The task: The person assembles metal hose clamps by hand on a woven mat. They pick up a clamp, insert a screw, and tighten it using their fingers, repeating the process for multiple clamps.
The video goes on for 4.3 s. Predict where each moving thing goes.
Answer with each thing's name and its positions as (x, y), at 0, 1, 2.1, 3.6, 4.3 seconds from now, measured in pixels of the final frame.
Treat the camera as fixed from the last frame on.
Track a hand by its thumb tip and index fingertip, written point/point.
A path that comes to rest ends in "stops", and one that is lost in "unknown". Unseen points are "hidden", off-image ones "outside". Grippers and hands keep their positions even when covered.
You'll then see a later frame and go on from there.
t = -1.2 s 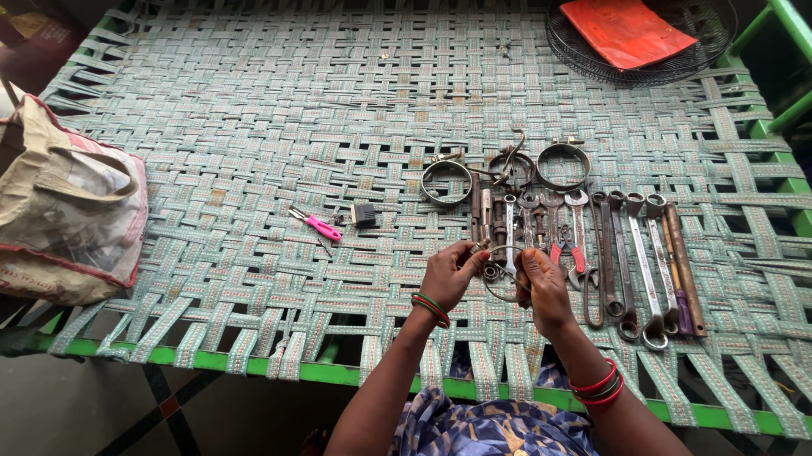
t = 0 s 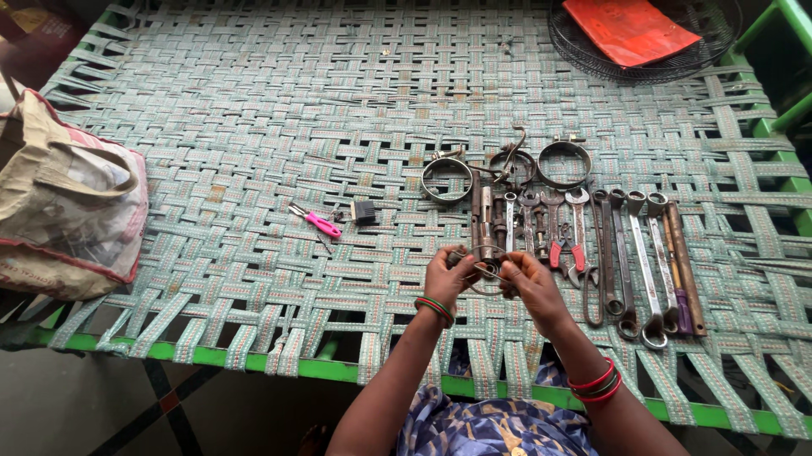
metal hose clamp with screw: (486, 275) (463, 253) (444, 247) stops
left hand: (471, 256)/(465, 250) (457, 247)/(443, 226) (453, 273)/(432, 228) stops
right hand: (508, 265)/(499, 262) (477, 277)/(477, 264) (445, 250)/(451, 248) (447, 249)/(449, 260) (449, 249)/(447, 251)

